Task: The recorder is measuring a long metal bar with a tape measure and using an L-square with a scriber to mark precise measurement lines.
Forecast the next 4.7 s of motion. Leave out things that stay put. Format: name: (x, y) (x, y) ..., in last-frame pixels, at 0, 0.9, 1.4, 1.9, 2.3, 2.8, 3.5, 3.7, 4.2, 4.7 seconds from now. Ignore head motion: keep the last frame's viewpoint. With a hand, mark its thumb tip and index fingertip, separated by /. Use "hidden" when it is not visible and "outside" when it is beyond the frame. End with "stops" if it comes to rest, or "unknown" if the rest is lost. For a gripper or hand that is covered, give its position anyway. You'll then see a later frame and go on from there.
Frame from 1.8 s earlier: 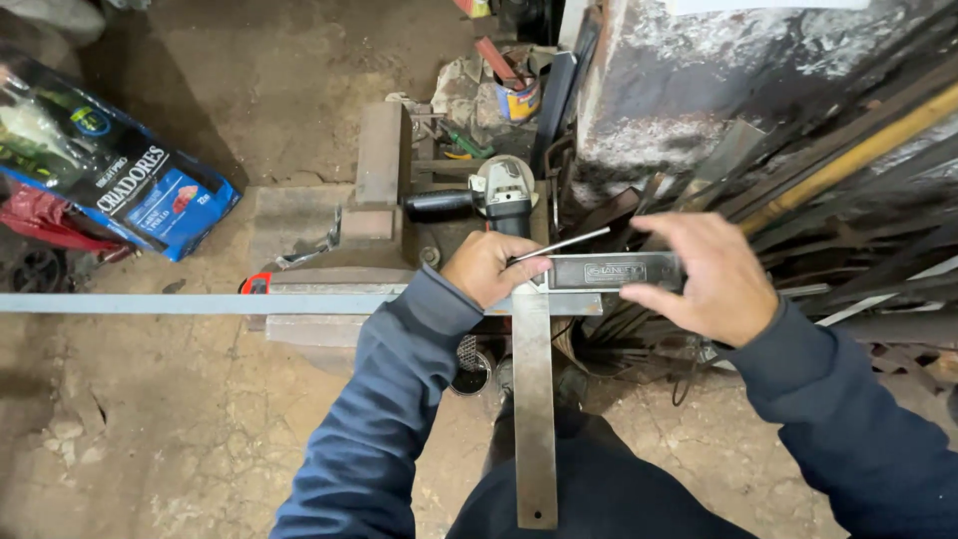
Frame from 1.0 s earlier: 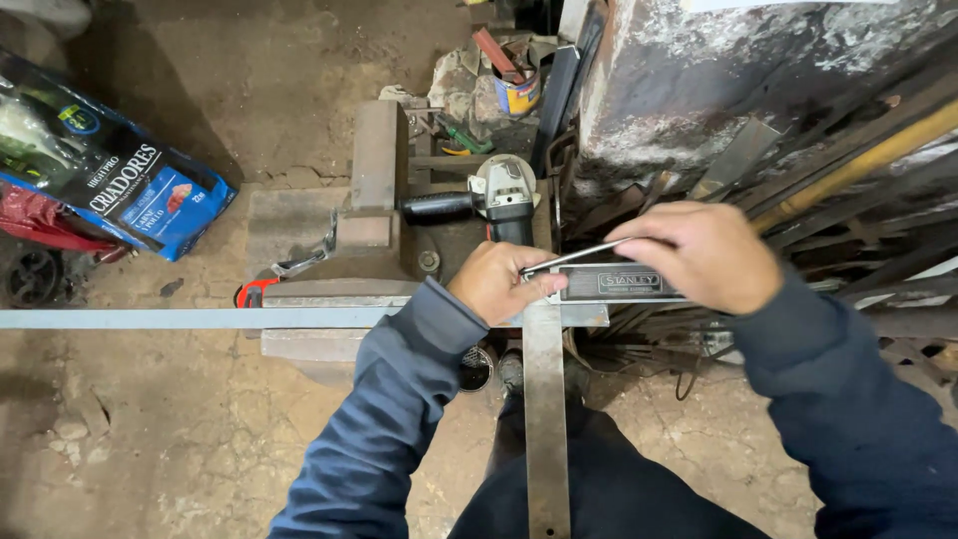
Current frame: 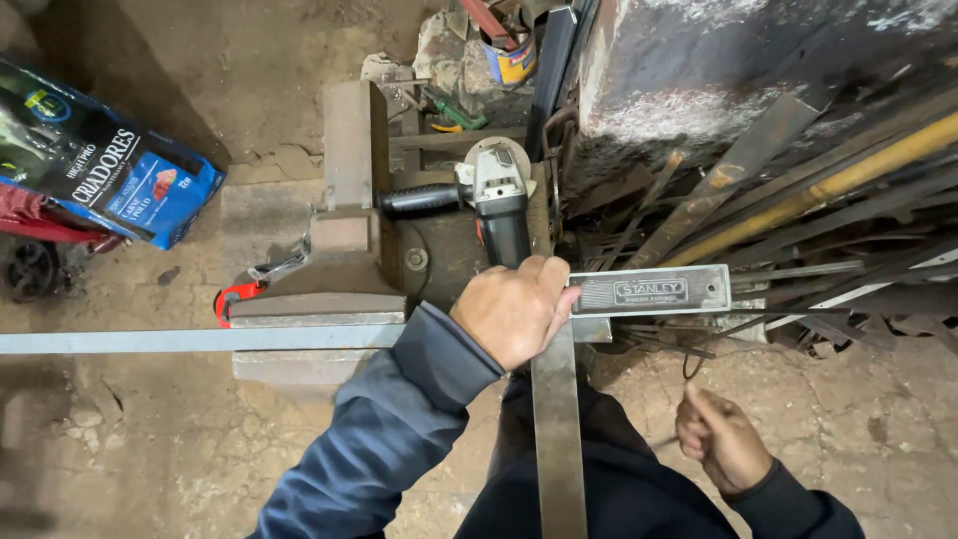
thin metal scriber: (681, 436) hidden hidden hidden hidden hidden (647, 444) (642, 450) (626, 433) (625, 462)
left hand: (575, 295)/(550, 287) (574, 298)/(596, 275) (573, 294)/(593, 273) (576, 294)/(597, 273) (573, 292)/(595, 270) (576, 294)/(599, 273) stops
right hand: (684, 395)/(689, 429) (670, 424)/(666, 470) (673, 421)/(678, 471) (674, 420)/(683, 471) (675, 420)/(684, 470) (672, 422)/(683, 472) outside/(673, 535) (645, 525)/(659, 509) (617, 477)/(634, 483) (628, 519)/(653, 516)

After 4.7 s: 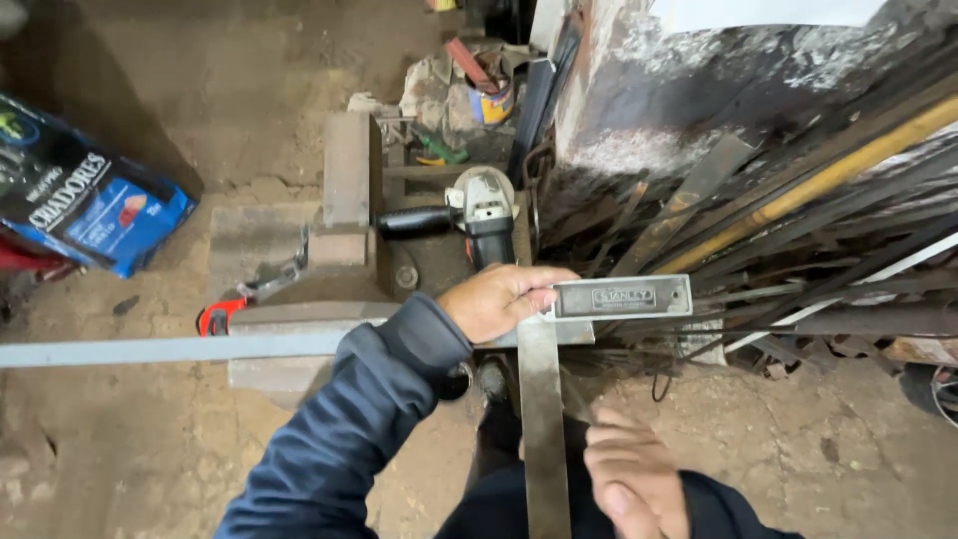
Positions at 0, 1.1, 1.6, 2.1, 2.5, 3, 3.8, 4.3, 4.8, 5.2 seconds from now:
Stanley steel L-square: (537, 362) (535, 357) (532, 351) (489, 347) (468, 349) (495, 349) stops
thin metal scriber: (602, 437) (636, 392) (655, 421) (648, 428) (639, 433) (627, 427) (625, 428) (604, 422) (578, 399) (574, 394)
left hand: (556, 290)/(578, 275) (553, 290)/(574, 274) (549, 285)/(572, 267) (509, 280)/(533, 264) (488, 285)/(513, 269) (513, 284)/(541, 266) stops
right hand: (606, 487)/(628, 488) (662, 397)/(655, 431) (670, 412)/(676, 445) (652, 417)/(664, 449) (641, 425)/(656, 458) (631, 428)/(647, 454) (629, 429)/(646, 457) (618, 464)/(628, 476) (587, 432)/(600, 444) (579, 422)/(592, 436)

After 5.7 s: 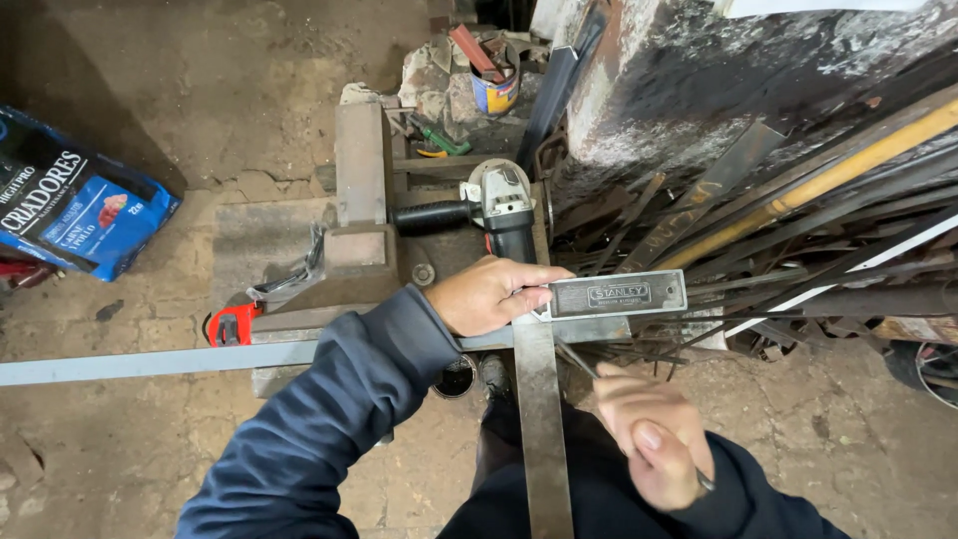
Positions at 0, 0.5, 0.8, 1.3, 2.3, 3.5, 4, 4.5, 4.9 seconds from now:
Stanley steel L-square: (534, 362) (535, 364) (492, 361) stops
thin metal scriber: (632, 410) (661, 418) (644, 405) (621, 417) (602, 434) (579, 421) (616, 436) (588, 420) (584, 419)
left hand: (549, 296)/(574, 278) (546, 298)/(569, 278) (508, 297)/(534, 277) stops
right hand: (643, 427)/(650, 446) (676, 422)/(684, 450) (671, 423)/(683, 451) (645, 437)/(662, 461) (604, 477)/(622, 477) (596, 448)/(615, 462) (645, 469)/(651, 484) (591, 466)/(605, 466) (587, 462)/(601, 467)

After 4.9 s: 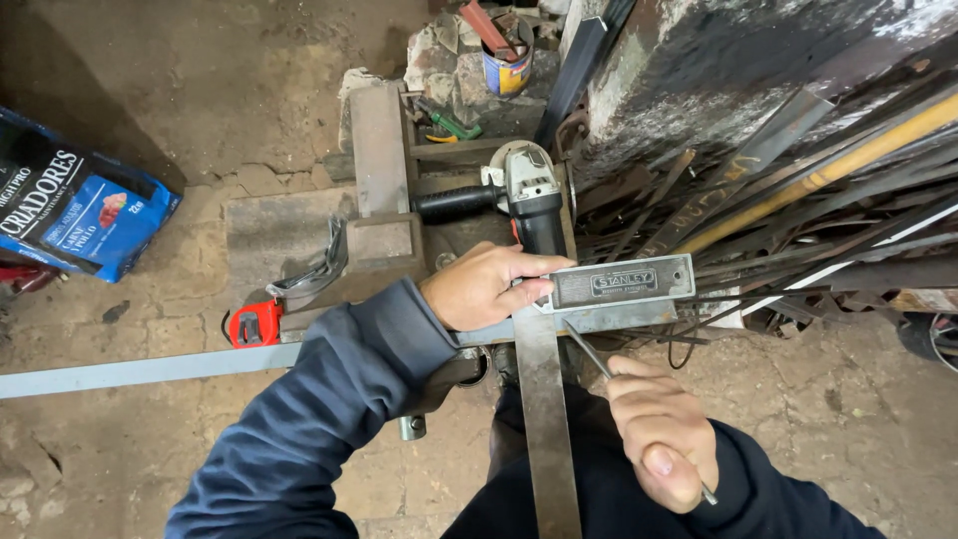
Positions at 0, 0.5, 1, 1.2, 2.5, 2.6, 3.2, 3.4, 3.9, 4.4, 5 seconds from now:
Stanley steel L-square: (536, 353) (536, 351) (535, 351) (535, 354) (525, 355) (509, 362) (493, 357) (500, 344) (492, 343) (492, 353) (497, 351)
thin metal scriber: (636, 406) (632, 403) (628, 396) (629, 396) (660, 413) (669, 415) (683, 449) (674, 472) (652, 424) (641, 427) (654, 433)
left hand: (546, 285)/(575, 261) (549, 287)/(576, 265) (547, 288)/(574, 263) (547, 288)/(573, 265) (532, 288)/(554, 264) (520, 292)/(544, 269) (500, 291)/(524, 273) (508, 275)/(533, 257) (500, 279)/(528, 261) (500, 289)/(527, 270) (509, 287)/(539, 264)
right hand: (647, 451)/(654, 453) (644, 457)/(649, 453) (646, 436)/(656, 443) (648, 434)/(661, 442) (689, 455)/(695, 464) (695, 454)/(703, 457) (708, 486)/(711, 490) (695, 494)/(690, 503) (676, 451)/(676, 463) (669, 458)/(672, 470) (671, 463)/(674, 471)

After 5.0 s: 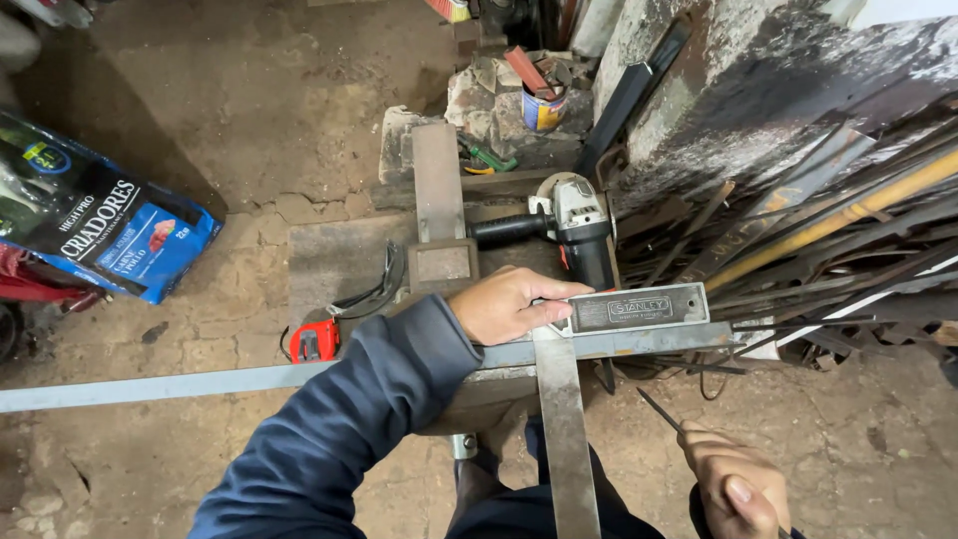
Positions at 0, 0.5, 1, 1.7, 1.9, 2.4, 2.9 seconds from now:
thin metal scriber: (713, 460) (710, 462) (684, 445) (654, 428) (641, 424) (643, 422) (668, 454)
right hand: (734, 489)/(733, 499) (740, 493)/(738, 502) (712, 496)/(707, 494) (681, 476)/(678, 477) (660, 461)/(662, 469) (651, 465)/(660, 467) (673, 466)/(683, 479)

